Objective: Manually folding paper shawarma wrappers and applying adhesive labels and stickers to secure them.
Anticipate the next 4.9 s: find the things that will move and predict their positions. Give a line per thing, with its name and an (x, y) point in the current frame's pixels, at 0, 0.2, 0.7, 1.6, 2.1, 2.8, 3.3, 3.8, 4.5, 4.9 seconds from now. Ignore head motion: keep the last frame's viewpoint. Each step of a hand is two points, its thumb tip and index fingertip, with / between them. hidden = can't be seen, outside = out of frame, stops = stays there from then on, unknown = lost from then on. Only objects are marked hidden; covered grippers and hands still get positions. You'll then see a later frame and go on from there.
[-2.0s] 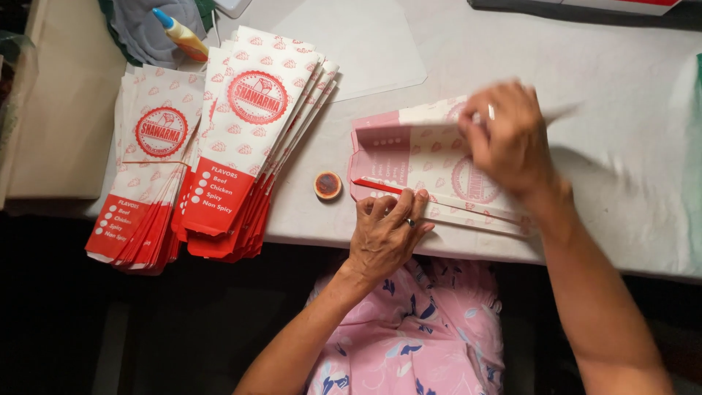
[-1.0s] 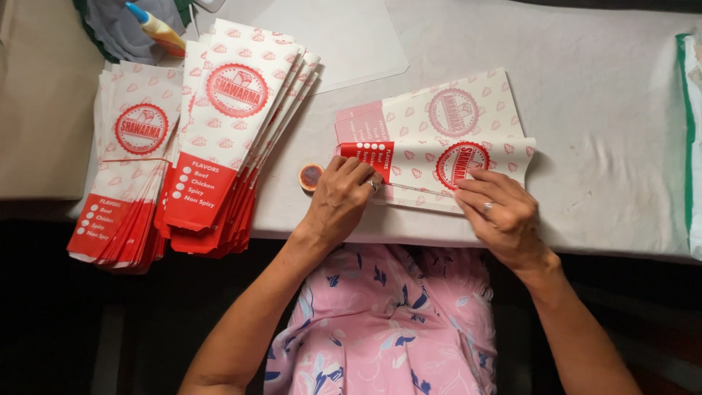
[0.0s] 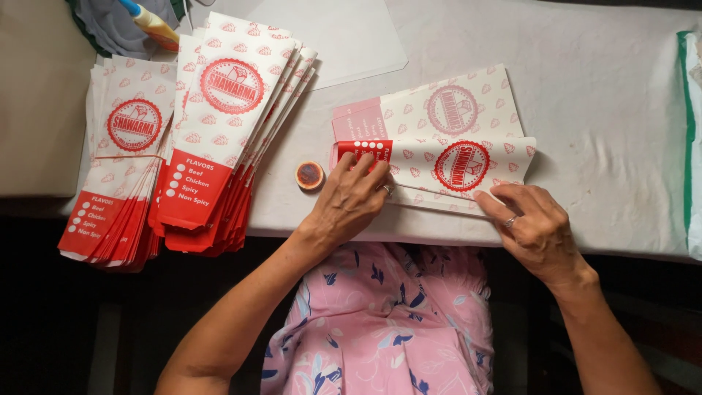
small round orange cap: (309, 174) (309, 174) (309, 174) (395, 160) (334, 152) hidden hidden hidden (552, 139) (576, 154)
left hand: (376, 181)/(374, 193) (378, 183)/(379, 200) (438, 226)/(425, 183) (439, 250)/(430, 204) (440, 247)/(431, 208) (441, 246)/(429, 202) (440, 249)/(435, 183) (441, 250)/(435, 184) (393, 201)/(430, 181) (401, 180)/(442, 175)
right hand: (492, 200)/(476, 197) (488, 198)/(473, 198) (475, 211)/(468, 194) (388, 170)/(384, 155) (327, 161)/(323, 148) (341, 162)/(334, 150) (509, 149)/(511, 142) (498, 182)/(502, 172) (530, 139)/(540, 128) (567, 151)/(578, 138)

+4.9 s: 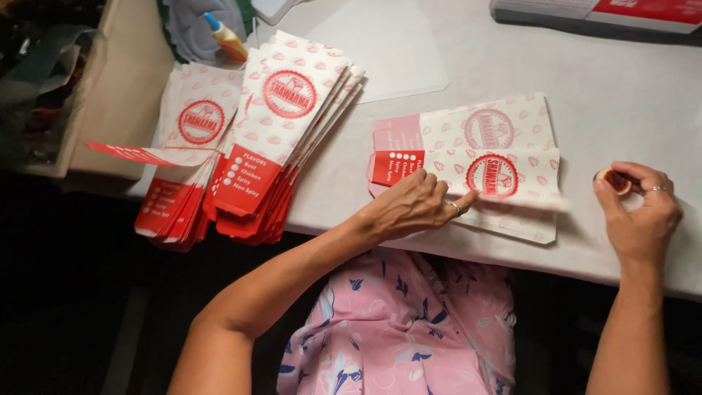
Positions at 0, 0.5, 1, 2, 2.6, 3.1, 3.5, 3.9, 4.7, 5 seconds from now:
red and white shawarma wrapper: (463, 176) (264, 124) stops
red and white shawarma wrapper: (461, 137) (461, 137) (461, 137) (467, 161) stops
left hand: (435, 191)/(476, 190) (266, 145)/(240, 142) (295, 180)/(241, 143) (308, 182)/(232, 120) (422, 205)/(424, 198) (425, 204)/(422, 200) (424, 203)/(417, 202) (422, 204)/(422, 198) (391, 192)/(385, 192) (392, 184)/(380, 189)
right hand: (605, 179)/(617, 167) (603, 180)/(612, 169) (606, 181)/(610, 172) (498, 228)/(504, 219) (503, 226)/(503, 221) (505, 221)/(507, 221) (479, 221)/(484, 216) (432, 207)/(437, 208) (430, 201)/(435, 206) (431, 196)/(440, 201)

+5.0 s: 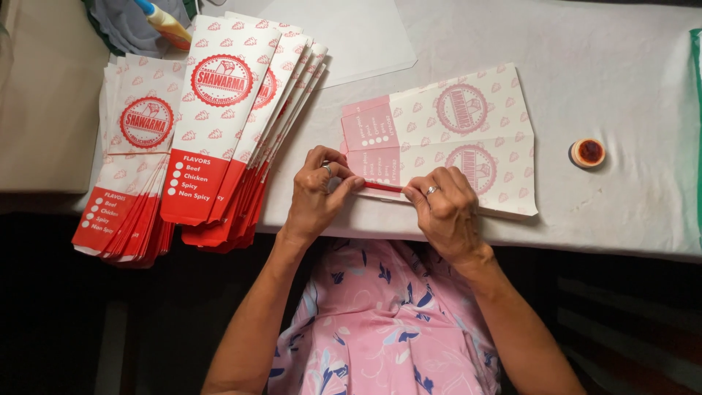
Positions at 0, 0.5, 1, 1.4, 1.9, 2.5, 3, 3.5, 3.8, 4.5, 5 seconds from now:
small round orange cap: (588, 153) (588, 153) (588, 153) (588, 153) (588, 153) (588, 153) (588, 153) (588, 153) (588, 153) (526, 209) (538, 211)
left hand: (362, 176)/(351, 182) (363, 179)/(351, 186) (384, 191)/(385, 196) (385, 214)/(404, 190) (417, 230)/(423, 194) (429, 258)/(442, 193) (425, 256)/(440, 192) (421, 248)/(439, 190) (421, 248)/(438, 194) stops
right hand: (405, 185)/(414, 190) (405, 190)/(412, 187) (407, 190)/(413, 186) (436, 194)/(443, 197) (437, 196)/(440, 190) (463, 200)/(474, 196) (487, 202)/(497, 204) (502, 204)/(516, 195) (565, 186)/(570, 176) (517, 216)/(525, 205) (523, 220)/(533, 206)

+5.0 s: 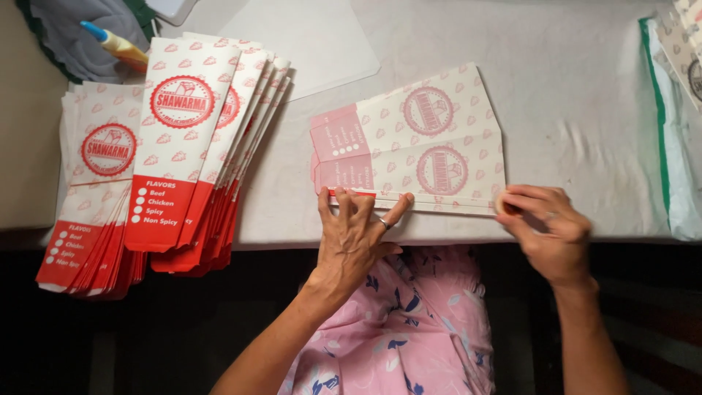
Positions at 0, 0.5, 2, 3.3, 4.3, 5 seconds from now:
small round orange cap: (508, 204) (407, 198) hidden (289, 182) stops
left hand: (397, 252)/(411, 196) (406, 239)/(368, 190) (405, 194)/(399, 188) (351, 176)/(351, 179) (409, 216)/(397, 182) (404, 215)/(395, 185)
right hand: (496, 214)/(503, 199) (401, 208)/(398, 192) (419, 207)/(421, 202) (417, 199)/(423, 197) (421, 98)/(428, 96) (412, 167)/(419, 168)

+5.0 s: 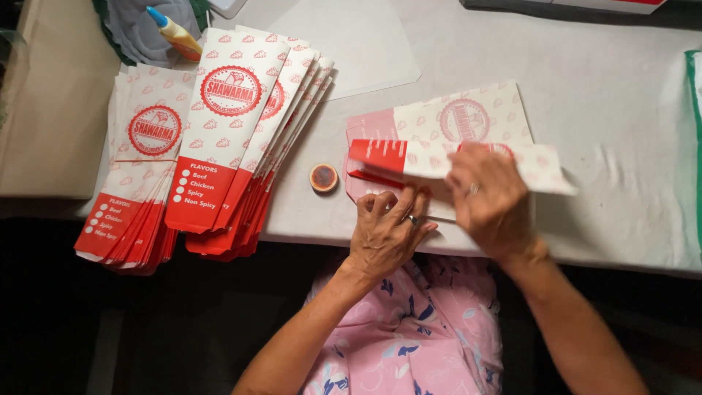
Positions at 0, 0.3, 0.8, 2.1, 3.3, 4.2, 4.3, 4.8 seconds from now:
small round orange cap: (324, 178) (324, 178) (324, 178) (324, 178) (324, 178) (412, 168) (415, 165) hidden
left hand: (433, 221)/(427, 190) (430, 218)/(423, 192) (390, 181)/(392, 184) (393, 193)/(390, 192) (451, 252)/(452, 187) (440, 262)/(436, 206) (440, 260)/(440, 199) (442, 260)/(441, 202)
right hand: (447, 174)/(453, 176) (433, 193)/(440, 196) (437, 190)/(444, 192) (501, 213)/(501, 211) (485, 224)/(492, 211) (405, 169)/(401, 171) (407, 171)/(405, 166) (386, 158)/(382, 148)

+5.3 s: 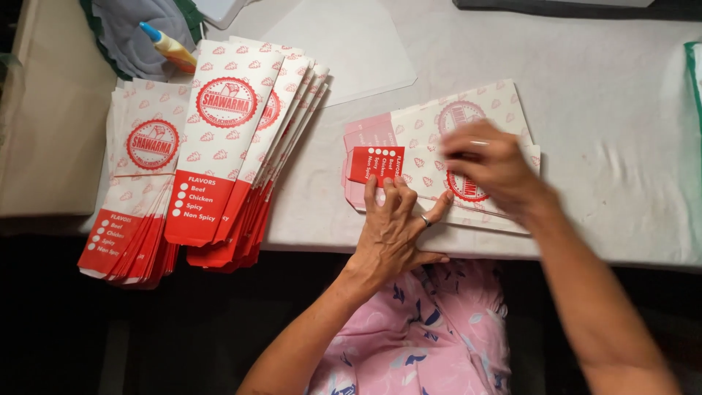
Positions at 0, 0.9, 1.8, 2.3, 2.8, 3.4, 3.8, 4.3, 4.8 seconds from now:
small round orange cap: hidden (594, 174) (594, 174) (588, 175) (453, 153) (493, 151) (519, 149) (394, 154) (604, 164)
left hand: (447, 263)/(452, 194) (442, 263)/(449, 193) (438, 251)/(452, 196) (456, 257)/(469, 199) (455, 257)/(468, 203) (457, 256)/(467, 204) (461, 257)/(469, 200) (455, 254)/(462, 208) (432, 218)/(467, 195)
right hand: (444, 166)/(444, 153) (581, 184)/(579, 178) (514, 216)/(514, 216) (572, 179)/(575, 171) (442, 170)/(439, 150) (424, 161)/(418, 145) (506, 159)/(506, 142) (386, 167)/(380, 152) (588, 169)/(596, 153)

